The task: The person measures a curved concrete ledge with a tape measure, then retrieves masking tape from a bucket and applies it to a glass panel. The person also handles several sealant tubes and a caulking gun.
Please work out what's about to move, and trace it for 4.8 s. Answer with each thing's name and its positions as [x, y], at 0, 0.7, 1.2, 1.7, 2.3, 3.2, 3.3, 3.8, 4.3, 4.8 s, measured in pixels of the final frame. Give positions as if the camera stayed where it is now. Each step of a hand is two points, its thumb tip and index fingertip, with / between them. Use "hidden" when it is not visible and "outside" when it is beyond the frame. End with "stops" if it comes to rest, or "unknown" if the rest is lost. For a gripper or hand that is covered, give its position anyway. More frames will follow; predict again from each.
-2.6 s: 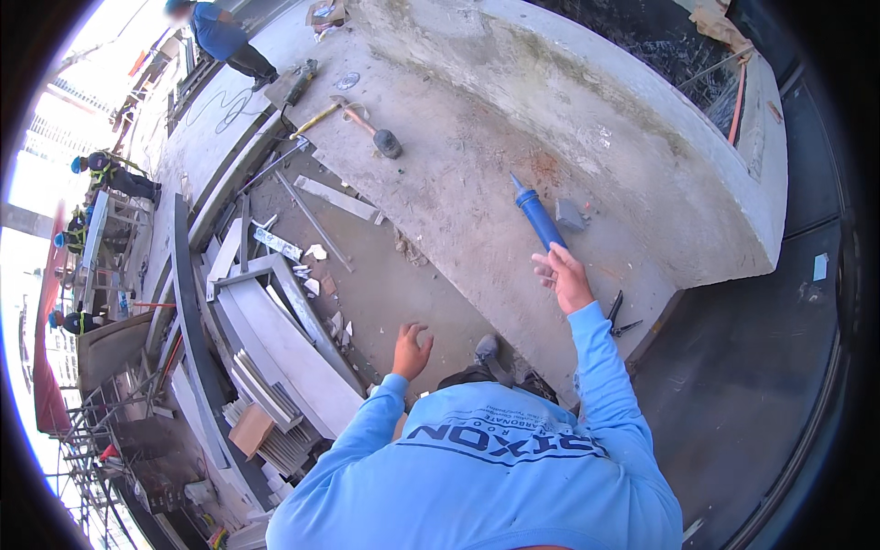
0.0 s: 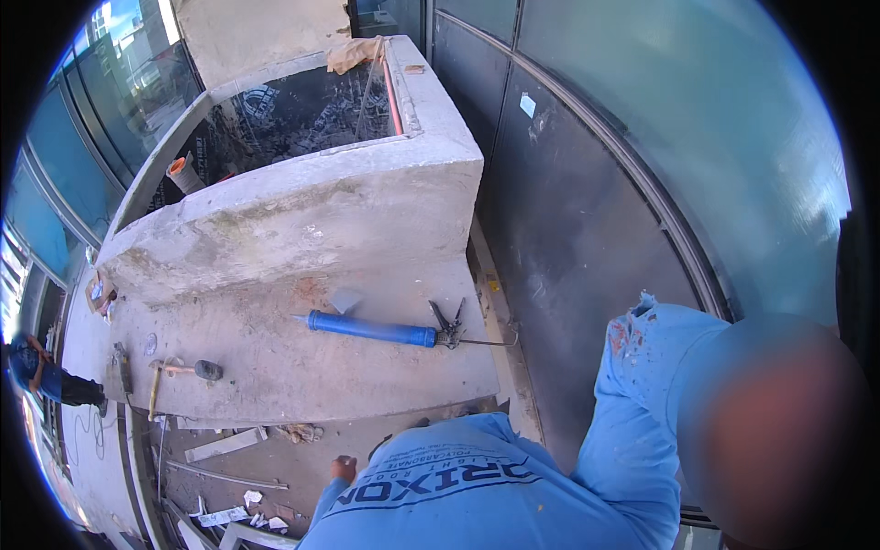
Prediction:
blue caulking gun: [377, 330] [377, 330] [377, 330] [377, 330] [377, 330] [377, 330] [377, 330] [377, 330] [373, 325] [330, 307]
left hand: [357, 459]/[351, 459] [356, 450]/[348, 448] [359, 443]/[351, 441] [360, 434]/[349, 430] [373, 439]/[364, 437] [382, 449]/[374, 448] [386, 456]/[379, 455] [366, 461]/[358, 459] [377, 479]/[370, 480] [437, 520]/[437, 527]

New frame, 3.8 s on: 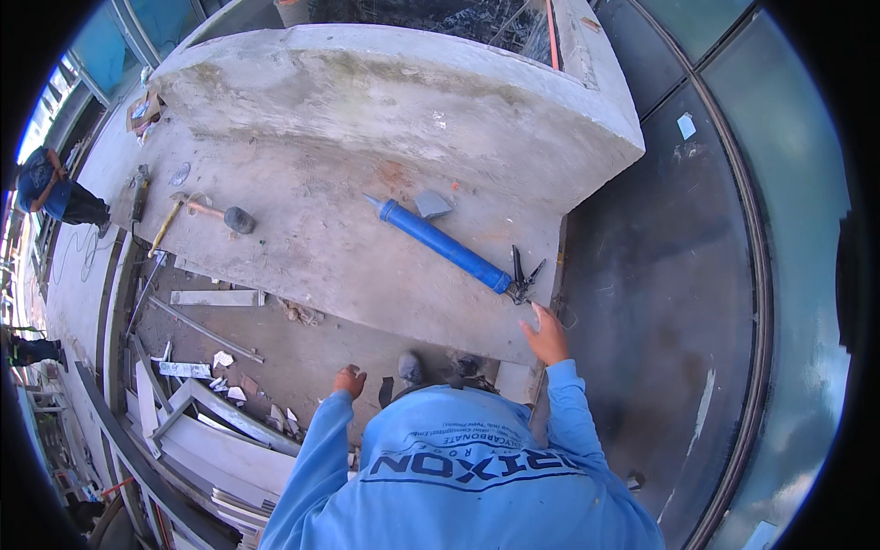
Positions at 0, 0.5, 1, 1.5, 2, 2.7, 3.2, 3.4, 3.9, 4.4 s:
blue caulking gun: [447, 247] [446, 246] [401, 211] [376, 206] [357, 288] stops
tool with pale wooden handle: hidden hidden hidden [437, 484] [437, 484] [437, 484] [437, 484] [437, 484] [461, 496] [459, 487]
left hand: [365, 375]/[356, 369] [368, 398]/[359, 395] [410, 464]/[404, 469] [500, 446]/[501, 450] [440, 499]/[442, 499] [466, 472]/[471, 470] [444, 445]/[450, 440] [440, 440]/[445, 436] [455, 464]/[454, 467] [450, 439]/[450, 438]
right hand: [521, 325]/[535, 304] [498, 295]/[506, 261] [461, 244]/[465, 222] [417, 229]/[415, 197] [367, 307]/[347, 289] [314, 383]/[311, 373] [407, 356]/[402, 344] [388, 371]/[386, 358] [380, 360]/[379, 349] [398, 365]/[398, 354]

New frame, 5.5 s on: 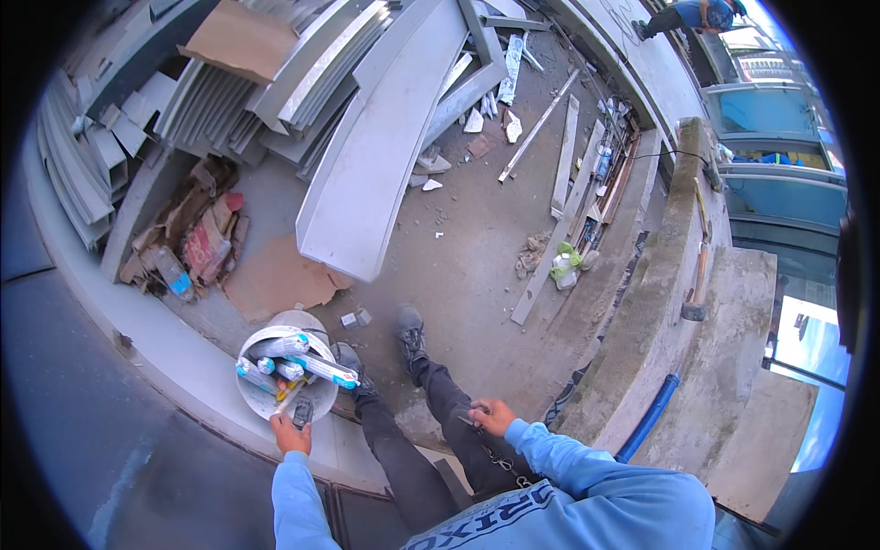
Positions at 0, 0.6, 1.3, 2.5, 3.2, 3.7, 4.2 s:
black tape measure with green blade: [303, 412] [482, 413] [565, 264] [639, 170] [638, 139] [678, 109] hidden
left hand: [306, 428]/[288, 416] [472, 390]/[470, 385] [550, 252]/[538, 244] [557, 35]/[524, 33] [628, 49]/[611, 43] [752, 40]/[751, 50] unknown
right hand: [469, 413]/[470, 408] [499, 446]/[475, 377] [572, 289]/[553, 230] [633, 141]/[628, 150] [640, 123]/[633, 128] [680, 99]/[675, 100] [662, 64]/[657, 67]

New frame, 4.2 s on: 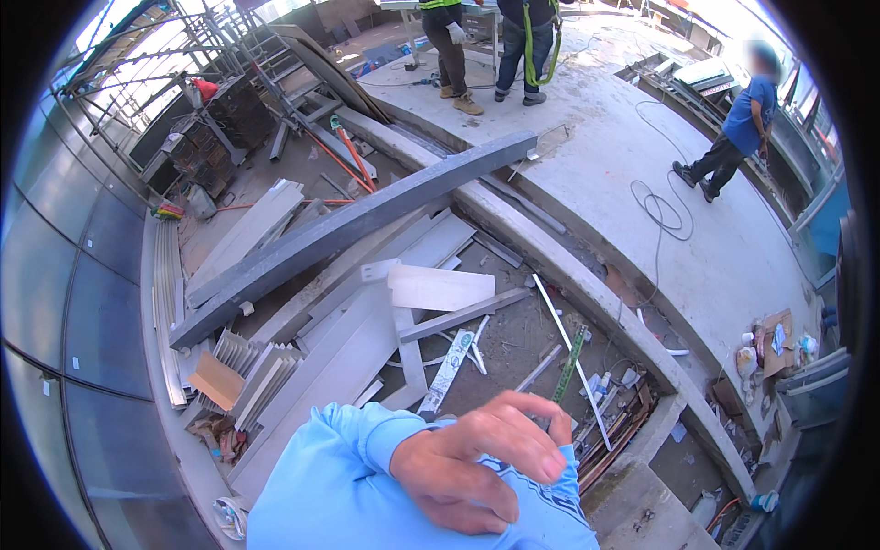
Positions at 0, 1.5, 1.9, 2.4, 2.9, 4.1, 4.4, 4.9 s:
black tape measure with green blade: hidden [635, 262] [619, 224] [616, 161] [571, 122] [452, 94] [422, 85] [402, 85]
left hand: [511, 527]/[505, 516] [594, 161]/[590, 160] [562, 119]/[558, 119] [446, 240]/[440, 249] [477, 198]/[473, 206] [446, 189]/[444, 203] [340, 118]/[336, 123] [376, 162]/[377, 170]
right hand: [553, 401]/[540, 409] [642, 245]/[633, 247] [623, 211]/[615, 212] [615, 152]/[608, 153] [569, 113]/[563, 116] [447, 88]/[444, 93] [417, 79]/[416, 85] [398, 83]/[394, 85]

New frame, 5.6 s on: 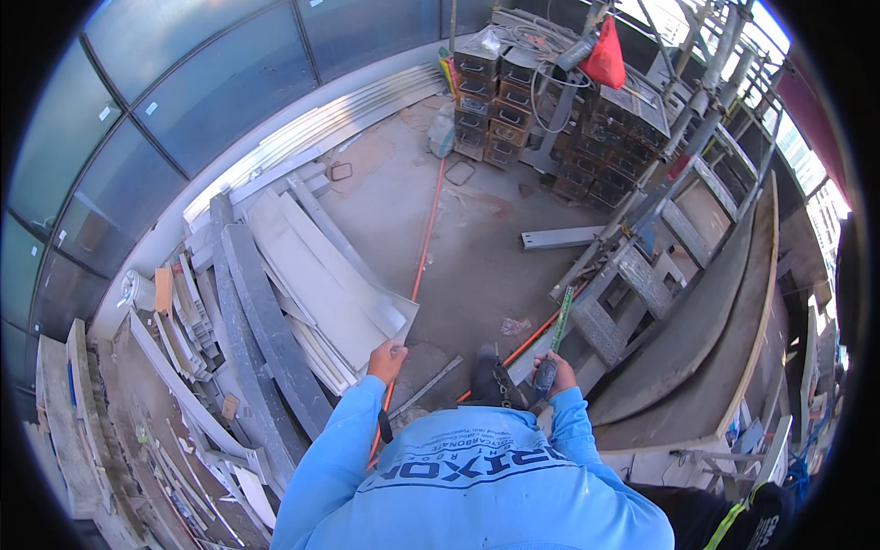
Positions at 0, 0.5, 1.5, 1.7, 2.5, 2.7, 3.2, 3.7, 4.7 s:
black tape measure with green blade: [545, 375] [528, 214] [415, 95] [406, 100] [406, 46] [409, 47] [432, 31] [460, 35] [520, 51]
left hand: [404, 349]/[400, 345] [401, 376]/[398, 376] [326, 158]/[324, 162] [338, 133]/[336, 135] [350, 118]/[349, 123] [354, 110]/[352, 115] [377, 69]/[375, 70] [410, 71]/[409, 72] [471, 49]/[468, 50]
right hand: [551, 350]/[538, 357] [527, 198]/[520, 203] [418, 85]/[411, 90] [409, 92]/[401, 95] [411, 40]/[405, 43] [415, 41]/[409, 43] [445, 28]/[439, 30] [472, 34]/[466, 34] [532, 51]/[527, 50]

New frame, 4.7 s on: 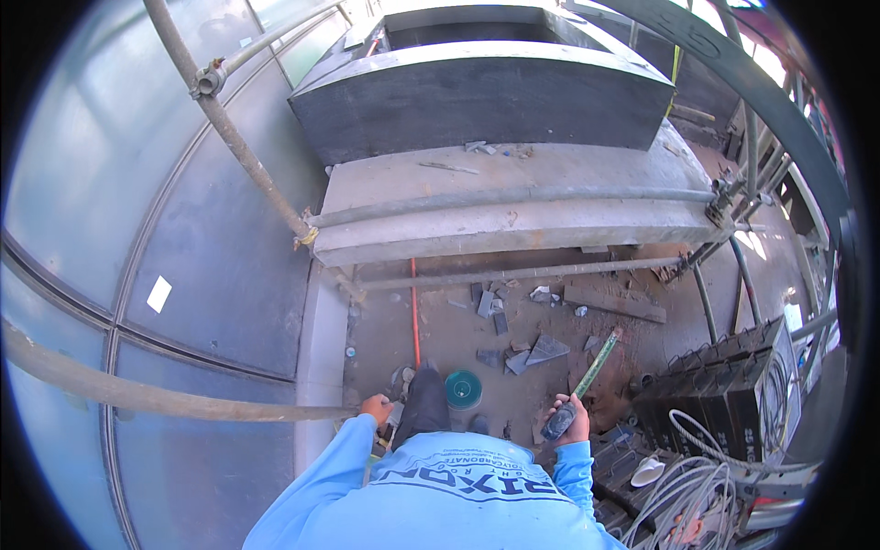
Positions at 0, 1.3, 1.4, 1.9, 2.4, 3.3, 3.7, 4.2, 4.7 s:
black tape measure with green blade: [558, 422] [464, 233] [450, 222] [436, 200] [446, 209] [426, 213] [419, 175] stops
left hand: [394, 405]/[386, 403] [392, 261]/[390, 261] [397, 252]/[394, 253] [394, 213]/[391, 212] [358, 135]/[356, 130] [331, 150]/[330, 147] [325, 111]/[322, 108] [350, 58]/[344, 54] [367, 49]/[348, 49]
right hand: [575, 394]/[561, 397] [467, 205]/[456, 217] [451, 197]/[442, 210] [428, 179]/[425, 192] [439, 190]/[445, 198] [413, 200]/[427, 202] [401, 154]/[412, 130] [415, 60]/[430, 55] [423, 63]/[433, 58]

